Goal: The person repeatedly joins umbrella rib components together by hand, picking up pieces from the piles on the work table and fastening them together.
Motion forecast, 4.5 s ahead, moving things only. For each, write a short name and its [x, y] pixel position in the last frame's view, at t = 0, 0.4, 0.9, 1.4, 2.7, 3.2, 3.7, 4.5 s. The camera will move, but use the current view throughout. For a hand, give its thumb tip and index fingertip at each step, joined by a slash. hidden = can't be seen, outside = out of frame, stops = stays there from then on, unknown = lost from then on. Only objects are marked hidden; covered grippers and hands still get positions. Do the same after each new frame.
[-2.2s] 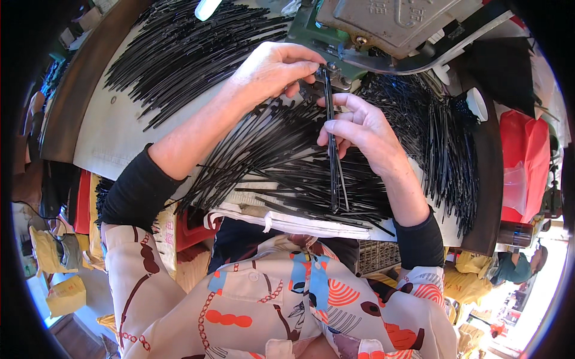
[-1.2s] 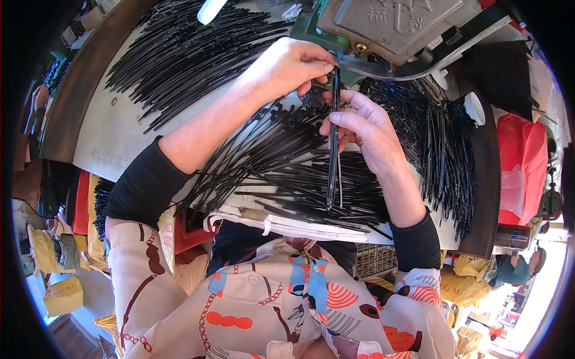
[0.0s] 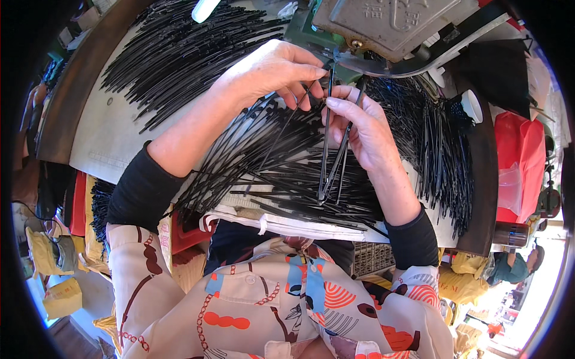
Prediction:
short black channel strut: hidden hidden hidden hidden [326, 131] [329, 123] [339, 125] [333, 115]
left hand: [332, 69]/[323, 81] [332, 69]/[320, 90] [331, 70]/[319, 90] [335, 70]/[319, 91] [306, 136]/[304, 128] [314, 126]/[309, 119] [323, 126]/[318, 119] [323, 122]/[319, 114]
right hand: [333, 100]/[328, 98] [334, 94]/[328, 93] [331, 93]/[326, 90] [333, 90]/[322, 92] [396, 134]/[396, 116] [384, 127]/[385, 124] [390, 127]/[390, 120] [360, 116]/[357, 110]

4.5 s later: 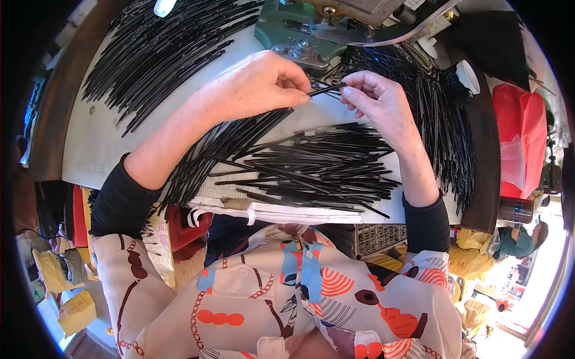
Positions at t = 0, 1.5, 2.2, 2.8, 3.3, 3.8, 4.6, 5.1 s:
short black channel strut: [316, 92] [310, 81] hidden hidden hidden hidden hidden [296, 85]
slim black linking strut: hidden [330, 78] [326, 84] [324, 85] [325, 84] [323, 85] [321, 87] [328, 70]
left hand: [304, 99]/[300, 91] [305, 86]/[309, 82] [295, 77]/[297, 73] [294, 78]/[294, 77] [298, 69]/[297, 65] [297, 67]/[300, 66] [305, 88]/[303, 82] [301, 74]/[297, 81]
right hand: [345, 90]/[342, 84] [344, 91]/[336, 85] [363, 99]/[351, 89] [351, 100]/[344, 93] [350, 96]/[342, 87] [345, 100]/[333, 94] [334, 96]/[330, 93] [353, 83]/[347, 82]

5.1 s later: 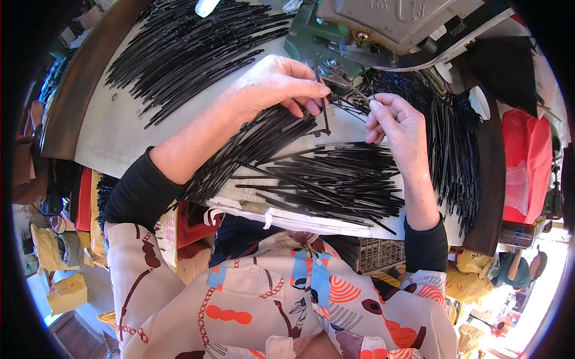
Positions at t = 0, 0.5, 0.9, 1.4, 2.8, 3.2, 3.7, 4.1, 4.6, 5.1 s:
short black channel strut: [323, 101] [297, 136] [294, 146] [296, 172] [322, 90] [308, 88] [305, 86] stops
slim black linking strut: [352, 89] [362, 112] [363, 130] [372, 151] [343, 102] [350, 101] [344, 104] [336, 97] stops
left hand: [328, 90]/[323, 96] [315, 131]/[308, 134] [319, 148]/[311, 153] [338, 166]/[328, 181] [329, 83]/[323, 93] [320, 84]/[322, 93] [320, 78]/[321, 88] [313, 76]/[312, 87] [311, 79]/[310, 88] [311, 81]/[310, 89]
right hand: [374, 104]/[368, 102] [396, 116]/[389, 115] [400, 128]/[393, 128] [406, 139]/[396, 141] [358, 106]/[345, 105] [368, 101]/[355, 97] [360, 106]/[347, 103] [348, 108]/[336, 106] stops

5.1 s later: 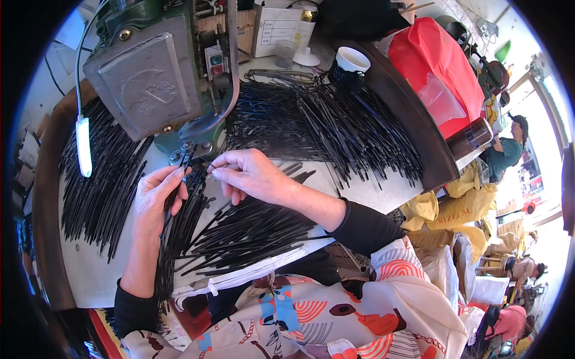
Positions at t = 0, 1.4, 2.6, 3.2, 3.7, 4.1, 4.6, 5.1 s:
short black channel strut: [180, 178] [180, 176] [174, 161] [208, 160] [236, 148] [261, 111] [264, 140] [263, 156]
slim black linking strut: [207, 164] [216, 163] [206, 155] [220, 144] hidden hidden hidden hidden
left hand: [180, 171]/[188, 173] [182, 166]/[192, 167] [175, 154]/[184, 159] [200, 168]/[208, 168] [221, 193]/[222, 170] [164, 181]/[166, 174] [136, 188]/[133, 186] [140, 183]/[137, 182]
right hand: [216, 173]/[211, 175] [226, 168]/[215, 160] [215, 155]/[208, 151] [237, 130]/[226, 133] [275, 100]/[263, 99] [282, 93]/[270, 91] [275, 101]/[263, 98] [254, 114]/[244, 114]

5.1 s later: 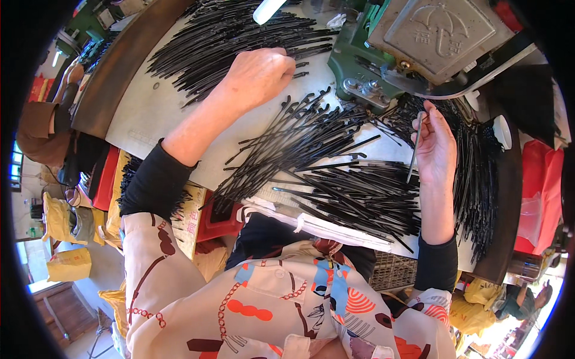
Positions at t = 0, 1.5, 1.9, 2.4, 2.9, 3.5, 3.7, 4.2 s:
short black channel strut: [415, 148] hidden [386, 153] [390, 158] hidden hidden hidden hidden
long black channel rib: hidden [310, 97] [311, 99] [309, 103] [305, 102] [327, 114] [326, 109] [330, 106]
left hand: [288, 75]/[284, 72] [352, 90]/[350, 85] [354, 90]/[352, 84] [360, 89]/[353, 98] [339, 81]/[336, 89] [336, 104]/[328, 107] stops

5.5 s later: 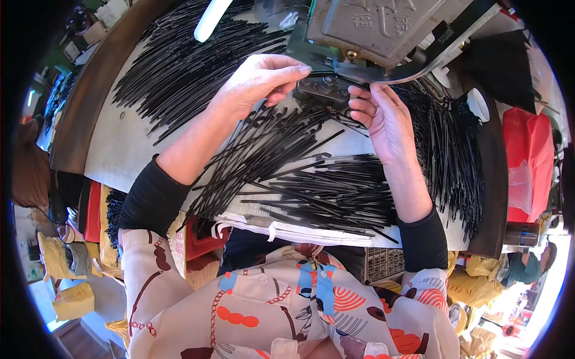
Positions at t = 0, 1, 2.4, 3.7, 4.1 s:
long black channel rib: [316, 73] [324, 76] [328, 96] [347, 151] [341, 153]
left hand: [307, 70]/[308, 75] [315, 75]/[312, 84] [311, 91]/[309, 104] [316, 98]/[311, 100] [311, 85]/[318, 82]
right hand: [379, 87]/[366, 84] [380, 85]/[367, 83] [378, 109]/[371, 103] [342, 140]/[334, 126] [338, 141]/[329, 126]

